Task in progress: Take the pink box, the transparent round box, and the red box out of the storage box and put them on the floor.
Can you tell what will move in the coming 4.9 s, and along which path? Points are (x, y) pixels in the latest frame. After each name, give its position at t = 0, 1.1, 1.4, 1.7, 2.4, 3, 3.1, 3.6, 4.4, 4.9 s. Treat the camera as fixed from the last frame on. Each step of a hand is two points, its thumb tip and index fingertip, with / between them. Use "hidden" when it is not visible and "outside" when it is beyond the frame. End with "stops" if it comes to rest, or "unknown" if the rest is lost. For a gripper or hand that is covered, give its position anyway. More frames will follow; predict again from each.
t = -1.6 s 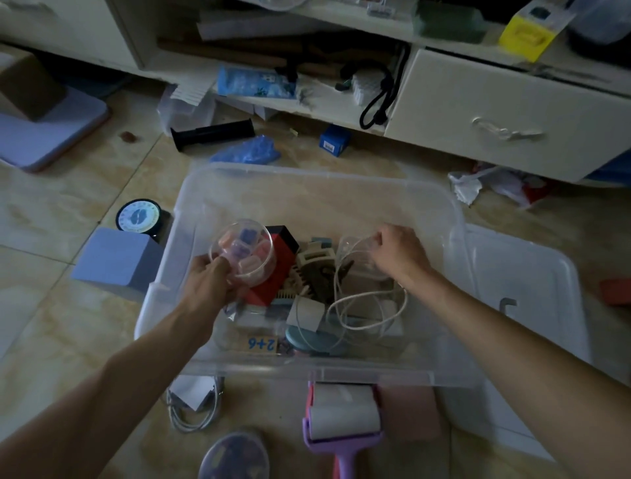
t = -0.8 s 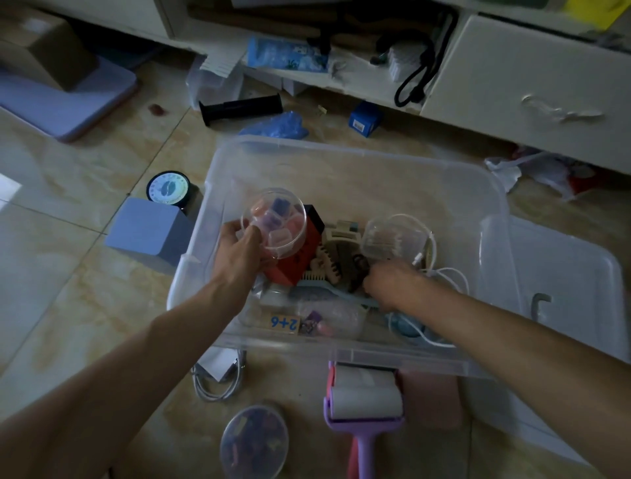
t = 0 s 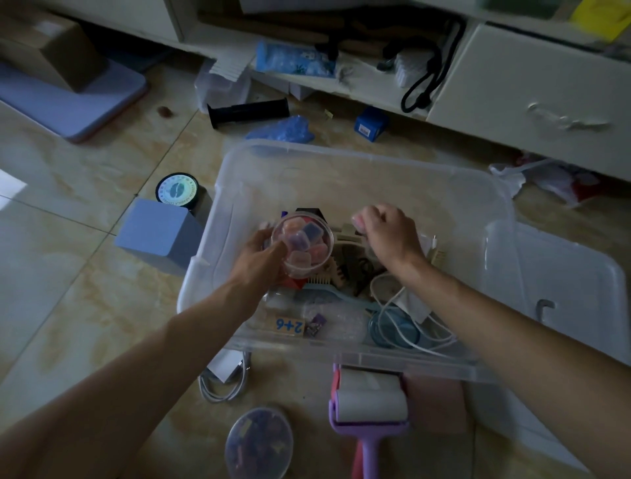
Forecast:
small pink cube case: hidden hidden (377, 243) hidden hidden hidden hidden (381, 200) (310, 237) (308, 237)
left hand: (304, 240)/(287, 228) (288, 234)/(284, 238) (285, 233)/(283, 231) (292, 234)/(289, 230) (295, 234)/(295, 231) (297, 236)/(296, 231) (298, 236)/(296, 231) (305, 237)/(300, 231) (307, 243)/(298, 231) (300, 249)/(297, 237)
right hand: (365, 209)/(362, 234) (334, 276)/(338, 265) (415, 221)/(415, 230) (409, 237)/(404, 234) (368, 243)/(364, 229) (368, 242)/(369, 245) (384, 243)/(383, 241) (372, 203)/(368, 203) (303, 256)/(306, 229) (310, 237)/(312, 229)

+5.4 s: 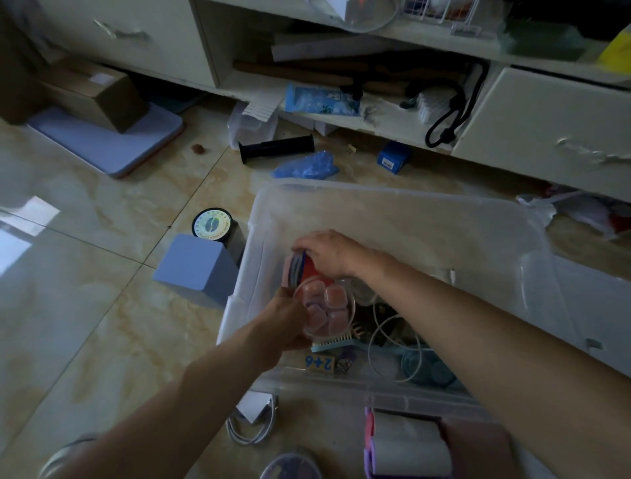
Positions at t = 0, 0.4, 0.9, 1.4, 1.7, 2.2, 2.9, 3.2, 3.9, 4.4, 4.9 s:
round clear box of pink cubes: (324, 307) (318, 308) (320, 308) (314, 296) (320, 293) (320, 292) (312, 300) (311, 379) (286, 461) (293, 472) (291, 466)
red box with black top: (314, 271) (327, 275) (343, 264) (339, 265) (339, 265) (339, 265) (339, 265) (339, 265) (339, 265) (339, 265) (328, 287)
left hand: (317, 310)/(317, 294) (305, 312)/(301, 303) (308, 311)/(299, 299) (318, 298)/(308, 285) (311, 301)/(310, 282) (329, 301)/(313, 282) (309, 440)/(275, 302) outside/(282, 432) outside/(258, 466) outside/(262, 452) (304, 311)/(302, 302)
right hand: (312, 251)/(295, 245) (313, 246)/(311, 245) (301, 250)/(294, 239) (311, 299)/(304, 281) (327, 287)/(332, 232) (320, 320)/(315, 254) (326, 434)/(314, 281) outside/(319, 413) outside/(274, 452) outside/(251, 467) (340, 300)/(334, 272)

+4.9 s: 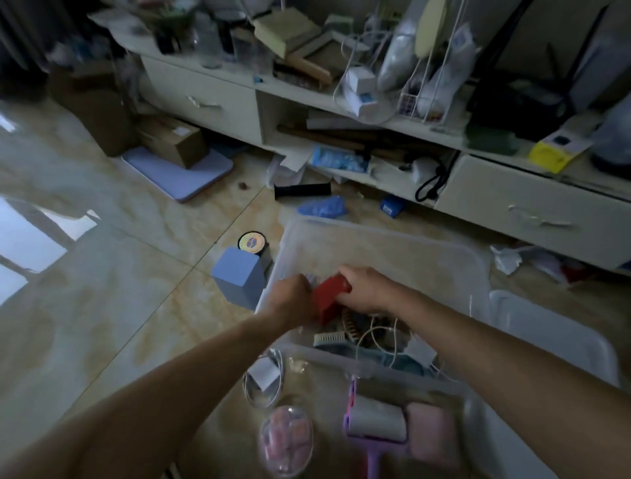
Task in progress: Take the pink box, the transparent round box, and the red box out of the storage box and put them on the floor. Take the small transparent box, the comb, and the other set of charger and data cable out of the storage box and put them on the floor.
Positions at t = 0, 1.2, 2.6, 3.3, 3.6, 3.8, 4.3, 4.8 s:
red box with black top: (330, 296) (307, 239) (238, 302) (230, 302) stops
clear bag of pastel spoons: (302, 290) (302, 290) (302, 290) (315, 292) (321, 253) (295, 263) (202, 288) (211, 353)
left hand: (312, 299)/(311, 296) (315, 212)/(306, 185) (226, 320)/(235, 283) (226, 266)/(236, 243) (301, 231)/(302, 243) (318, 245)/(312, 249) (208, 257)/(209, 265) (217, 326)/(204, 346)
right hand: (335, 297)/(334, 280) (299, 261)/(321, 219) (326, 280)/(326, 281) (320, 277)/(319, 288) (327, 262)/(336, 255) (305, 264)/(308, 257) (220, 257)/(226, 263) (300, 269)/(294, 271)

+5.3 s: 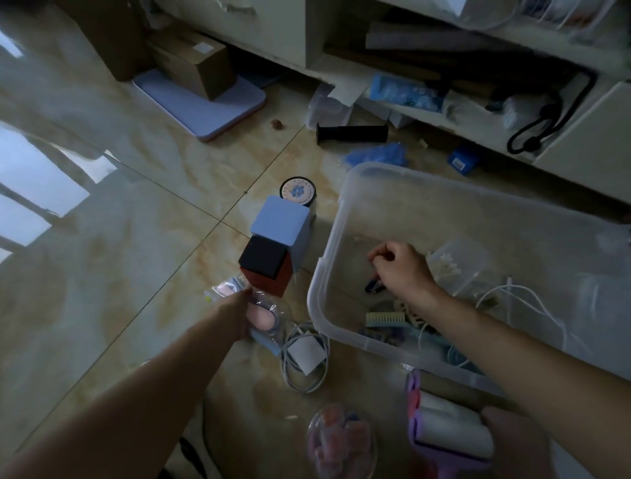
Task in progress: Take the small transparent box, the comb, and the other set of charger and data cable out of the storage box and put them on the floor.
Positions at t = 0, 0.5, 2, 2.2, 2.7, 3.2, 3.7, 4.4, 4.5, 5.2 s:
small clear rectangular box: (456, 265) (441, 272) (383, 190) (291, 221) (230, 372) (241, 390) (261, 391) stops
white charger: hidden hidden hidden hidden (507, 350) (507, 350) (507, 350) (474, 310) (469, 304) (430, 255)
white data cable: (513, 314) (513, 314) (513, 314) (513, 314) (513, 314) (513, 314) (513, 314) (461, 314) (461, 314) (451, 309)
left hand: (255, 285)/(257, 295) (227, 214)/(193, 218) (343, 183)/(343, 186) (244, 203)/(263, 201) (207, 344)/(216, 344) (220, 366)/(217, 371) (228, 197)/(249, 179) (415, 310)/(421, 313) (413, 310)/(419, 313) (431, 241)/(443, 260)
right hand: (379, 255)/(368, 258) (458, 239)/(490, 238) (391, 170)/(382, 189) (293, 199)/(319, 219) (243, 390)/(261, 372) (254, 409)/(289, 352) (337, 259)/(348, 277) (484, 356)/(495, 340) (491, 350)/(496, 333) (419, 242)/(426, 250)

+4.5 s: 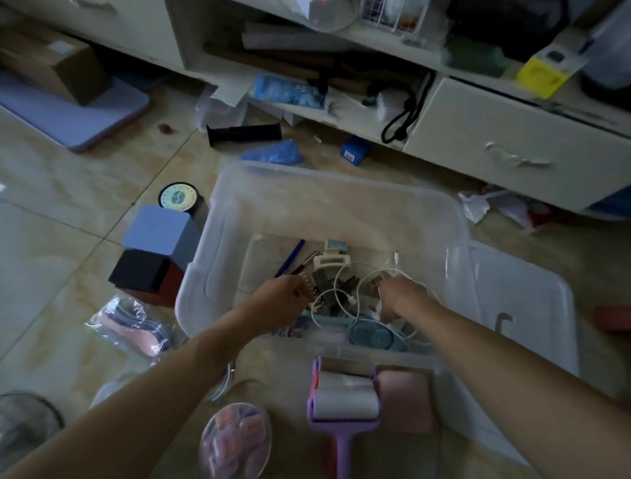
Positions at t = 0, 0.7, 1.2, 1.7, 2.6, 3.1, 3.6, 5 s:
white charger: (340, 283) (291, 245) (252, 252) (265, 250) (250, 278) (251, 278) (249, 255) (261, 249)
white data cable: (357, 293) (324, 291) (323, 269) (299, 260) (329, 287) (332, 274) (303, 255) (300, 286)
left hand: (301, 298)/(309, 300) (294, 231)/(312, 247) (273, 239)/(280, 238) (280, 241)/(298, 234) (274, 271)/(271, 273) (273, 275)/(271, 277) (255, 229)/(268, 242) (256, 239)/(262, 248)
right hand: (381, 320)/(386, 304) (285, 233)/(301, 240) (330, 211)/(329, 220) (298, 178)/(289, 183) (348, 265)/(339, 207) (310, 310)/(298, 304) (306, 250)/(301, 240) (288, 240)/(289, 243)

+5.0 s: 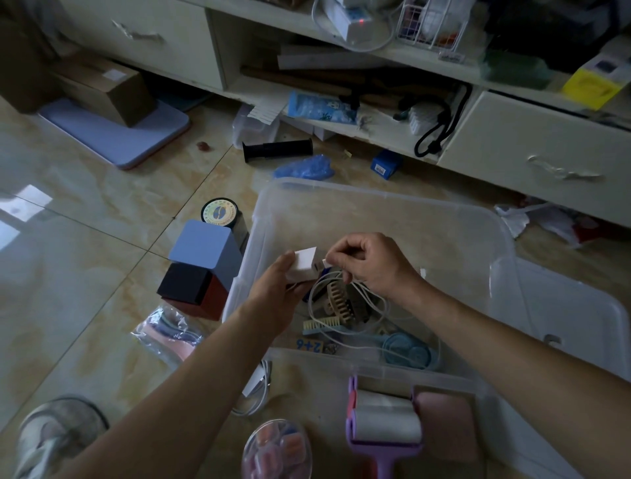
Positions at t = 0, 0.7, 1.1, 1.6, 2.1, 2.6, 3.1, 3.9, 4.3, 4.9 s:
white charger: (303, 265) (306, 272) (319, 268) (329, 278) (309, 246) (302, 261) (297, 287) (300, 288) (304, 258) (292, 257)
white data cable: (345, 304) (341, 310) (357, 302) (360, 306) (350, 301) (358, 286) (357, 252) (335, 306) (347, 315) (338, 311)
left hand: (296, 254)/(301, 264) (303, 259)/(309, 270) (320, 257)/(324, 267) (348, 290)/(349, 283) (312, 224)/(327, 208) (312, 233)/(318, 226) (320, 272)/(326, 268) (313, 253)/(316, 267) (305, 219)/(314, 233) (309, 237)/(299, 233)
right hand: (329, 256)/(330, 259) (323, 263)/(326, 266) (339, 258)/(341, 258) (329, 264)/(330, 262) (348, 274)/(356, 280) (379, 276)/(380, 273) (363, 233)/(360, 227) (383, 268)/(377, 253) (323, 274)/(323, 291) (335, 272)/(336, 279)

